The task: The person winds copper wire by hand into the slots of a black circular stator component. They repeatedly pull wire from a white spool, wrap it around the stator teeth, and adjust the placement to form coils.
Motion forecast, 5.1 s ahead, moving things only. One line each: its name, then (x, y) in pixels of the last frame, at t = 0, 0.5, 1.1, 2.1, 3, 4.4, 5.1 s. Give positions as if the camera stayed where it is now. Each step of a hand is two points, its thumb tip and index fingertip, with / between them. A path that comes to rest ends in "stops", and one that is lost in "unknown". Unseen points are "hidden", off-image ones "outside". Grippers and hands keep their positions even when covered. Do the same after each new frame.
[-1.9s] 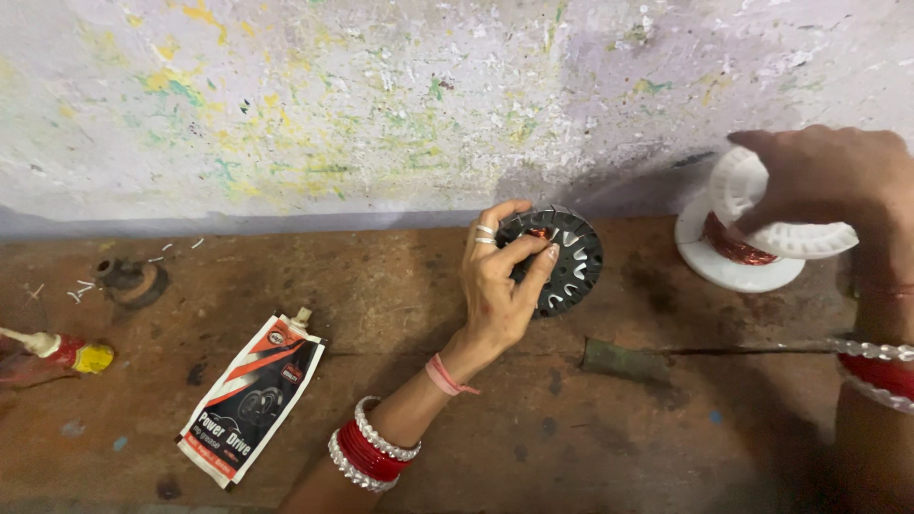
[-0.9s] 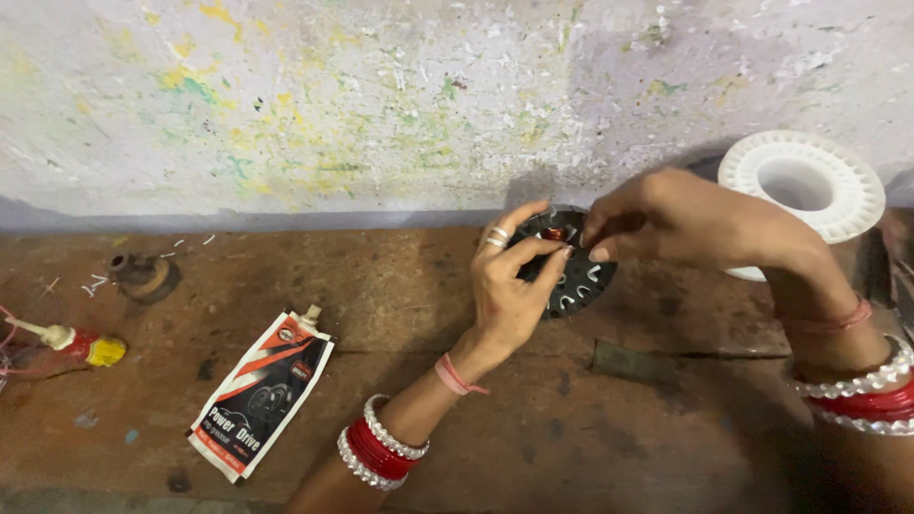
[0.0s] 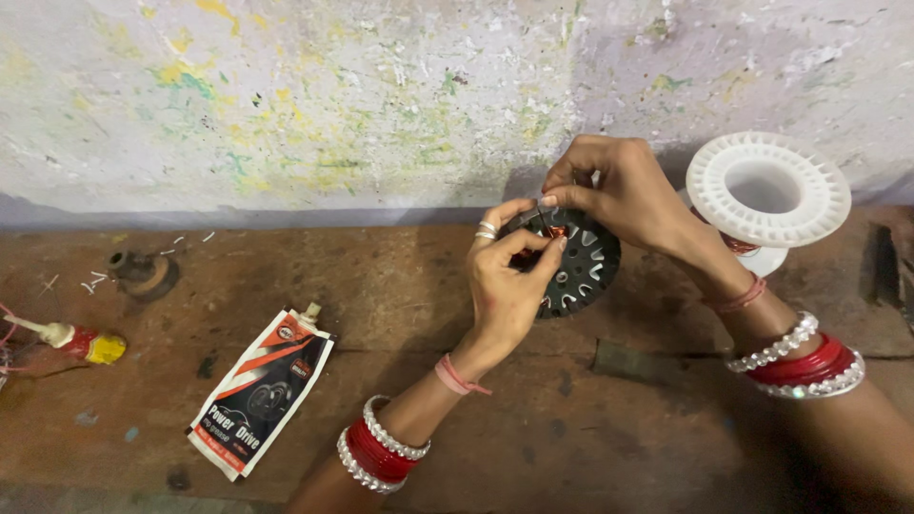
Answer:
left hand: (560, 243)/(550, 242) (559, 244)/(543, 251) (561, 241)/(531, 197) (568, 239)/(551, 220) stops
right hand: (553, 201)/(554, 193) (545, 195)/(548, 185) (558, 212)/(551, 210) (562, 227)/(550, 227) (562, 217)/(560, 222) (594, 198)/(599, 206) (597, 224)/(590, 214)

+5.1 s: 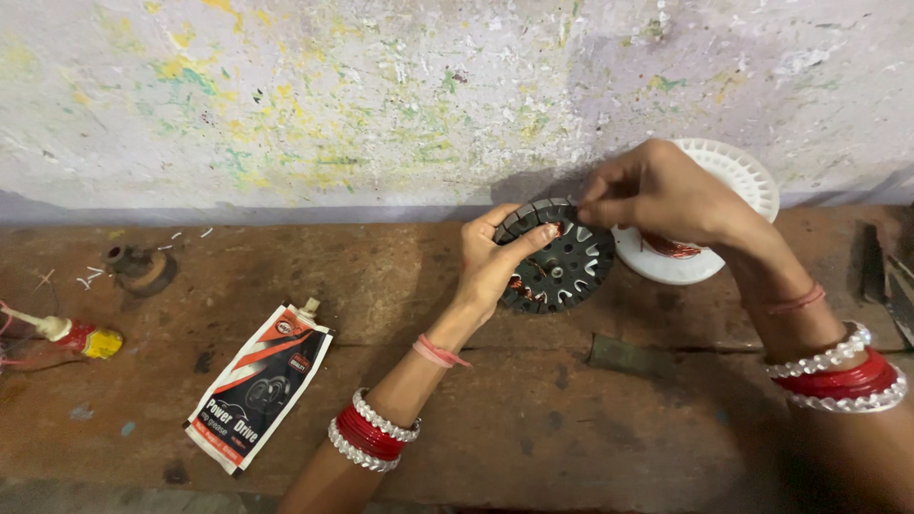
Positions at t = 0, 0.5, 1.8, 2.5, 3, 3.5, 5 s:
white spool of copper wire: (697, 208) (697, 208) (681, 228) (702, 209) (713, 200) (724, 195) (724, 192)
left hand: (550, 233)/(546, 218) (548, 234)/(537, 215) (581, 270)/(559, 267) stops
right hand: (590, 219)/(584, 210) (583, 239)/(584, 233) (612, 198)/(681, 135) (650, 185)/(682, 126) (691, 139)/(705, 134) (682, 247)/(688, 233) (681, 246)/(715, 233)

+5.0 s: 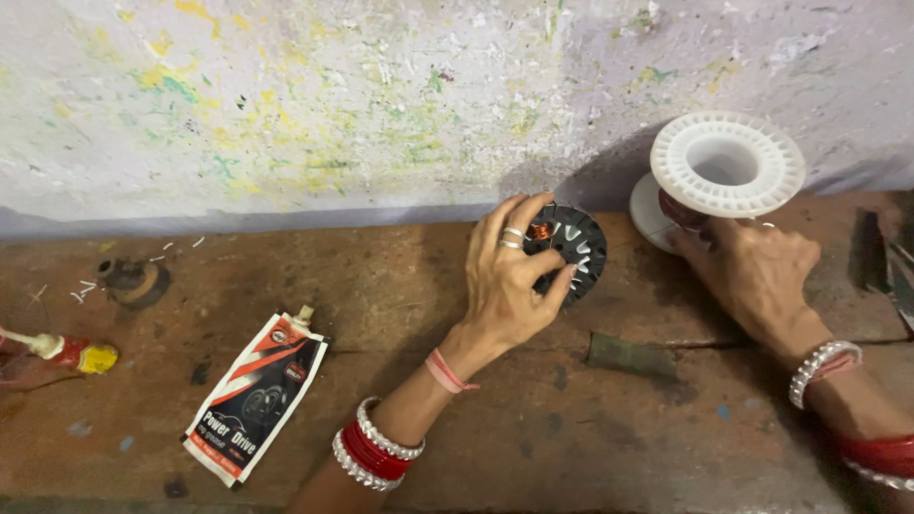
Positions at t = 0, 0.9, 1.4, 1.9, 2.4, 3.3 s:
white spool of copper wire: (717, 184) (707, 183) (706, 184) (709, 188) (709, 188) (847, 204)
right hand: (676, 240)/(710, 225) (669, 243)/(678, 228) (655, 229)/(682, 226) (654, 260)/(659, 233) (683, 233)/(709, 194) (824, 186)/(864, 130)

